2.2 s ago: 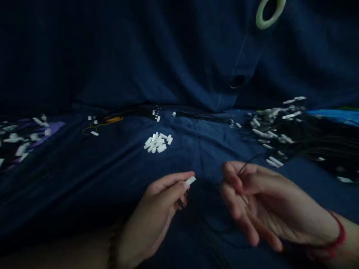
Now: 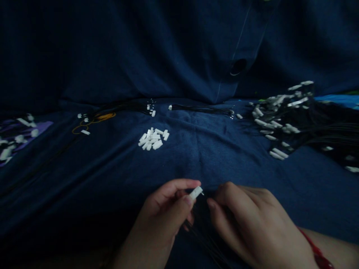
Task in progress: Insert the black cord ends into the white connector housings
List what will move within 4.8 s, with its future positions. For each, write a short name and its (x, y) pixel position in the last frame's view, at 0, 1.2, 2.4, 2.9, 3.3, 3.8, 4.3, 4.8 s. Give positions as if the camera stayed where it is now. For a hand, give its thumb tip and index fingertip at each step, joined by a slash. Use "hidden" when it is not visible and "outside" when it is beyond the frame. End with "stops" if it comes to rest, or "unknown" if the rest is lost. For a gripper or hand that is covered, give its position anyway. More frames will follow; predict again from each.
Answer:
white connector housing: (195, 193) (191, 171) (194, 174) (193, 174) (195, 175) (193, 177) stops
looped bunch of black cords: (203, 236) (207, 215) (214, 216) (220, 214) (219, 208) (208, 215) stops
left hand: (193, 194)/(197, 186) (190, 173)/(194, 166) (192, 175)/(197, 167) (192, 174)/(198, 165) (194, 174)/(199, 166) (192, 179)/(196, 171) (193, 178)/(195, 171) (194, 181)/(196, 173)
right hand: (212, 200)/(220, 213) (227, 201)/(214, 198) unknown

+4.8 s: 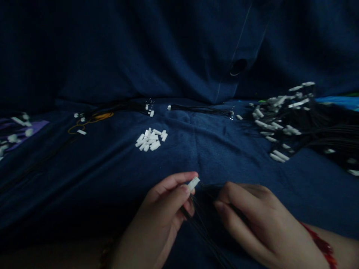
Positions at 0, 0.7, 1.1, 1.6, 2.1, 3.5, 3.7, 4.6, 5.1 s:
white connector housing: (193, 183) (198, 185) (198, 185) (200, 187) (198, 185) (193, 182) (193, 182) (193, 182) (200, 190)
looped bunch of black cords: (205, 224) (211, 236) (208, 234) (208, 234) (225, 233) (210, 221) (210, 221) (209, 225) (212, 239)
left hand: (192, 185)/(194, 176) (196, 188)/(201, 178) (196, 187)/(200, 177) (197, 190)/(202, 180) (196, 188)/(201, 177) (190, 183)/(195, 175) (192, 183)/(196, 174) (191, 183)/(193, 174) (196, 192)/(201, 185)
right hand: (221, 204)/(227, 219) (219, 203)/(213, 201) (226, 220)/(215, 231) (220, 223)/(215, 237) (319, 166)/(282, 177) (228, 194)/(229, 206) (226, 195)/(227, 204) (226, 198)/(229, 211) (216, 203)/(216, 210)

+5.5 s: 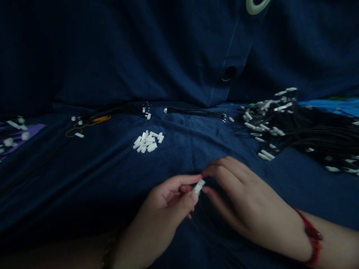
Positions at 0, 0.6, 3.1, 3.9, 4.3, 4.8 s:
white connector housing: (199, 187) (214, 166) (193, 181) (192, 186) (194, 190) (196, 192)
looped bunch of black cords: (209, 228) (226, 222) (222, 207) (210, 212) (210, 217) (209, 218)
left hand: (196, 191)/(201, 180) (207, 201)/(207, 190) (193, 181)/(198, 181) (194, 181)/(201, 184) (197, 185)/(204, 192) (199, 189)/(203, 197)
right hand: (209, 190)/(205, 189) (222, 167)/(215, 159) (298, 132)/(267, 110) (216, 192)/(221, 211) (216, 206)/(219, 221) (216, 208)/(218, 223)

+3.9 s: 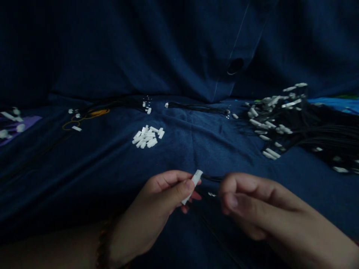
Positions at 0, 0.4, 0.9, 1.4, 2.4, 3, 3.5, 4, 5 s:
white connector housing: (194, 184) (196, 189) (197, 190) (197, 190) (195, 184) (196, 184) (197, 185) (192, 179) (191, 183)
looped bunch of black cords: (213, 213) (212, 218) (212, 220) (211, 222) (217, 214) (216, 191) (217, 189) (216, 208) (212, 207)
left hand: (196, 179)/(203, 182) (199, 183)/(206, 191) (201, 187)/(205, 196) (201, 186)/(207, 192) (199, 182)/(204, 183) (199, 181)/(204, 183) (199, 182)/(204, 185) (195, 178)/(201, 181) (195, 177)/(202, 179)
right hand: (221, 192)/(225, 212) (220, 207)/(222, 223) (220, 209)/(221, 224) (221, 209)/(225, 229) (232, 214)/(218, 197) (232, 221)/(213, 223) (221, 219)/(211, 226) (227, 212)/(215, 213) (222, 195)/(226, 209)

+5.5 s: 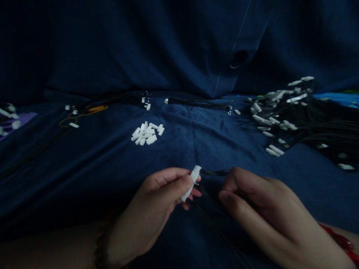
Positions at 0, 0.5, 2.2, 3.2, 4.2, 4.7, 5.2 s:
looped bunch of black cords: (213, 205) (212, 205) (228, 191) (225, 175) (227, 188) (232, 194) (237, 201)
right hand: (226, 197)/(231, 212) (224, 196)/(227, 212) (279, 240)/(279, 260) (207, 208)/(204, 218) (268, 229)/(263, 236) unknown

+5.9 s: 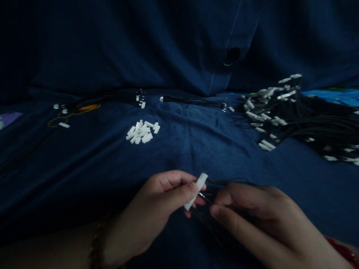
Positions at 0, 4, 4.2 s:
white connector housing: (197, 189) (196, 182) (197, 186)
looped bunch of black cords: (215, 220) (233, 205) (231, 201)
left hand: (201, 183)/(206, 194) (198, 179)/(202, 184) (201, 181)/(205, 187)

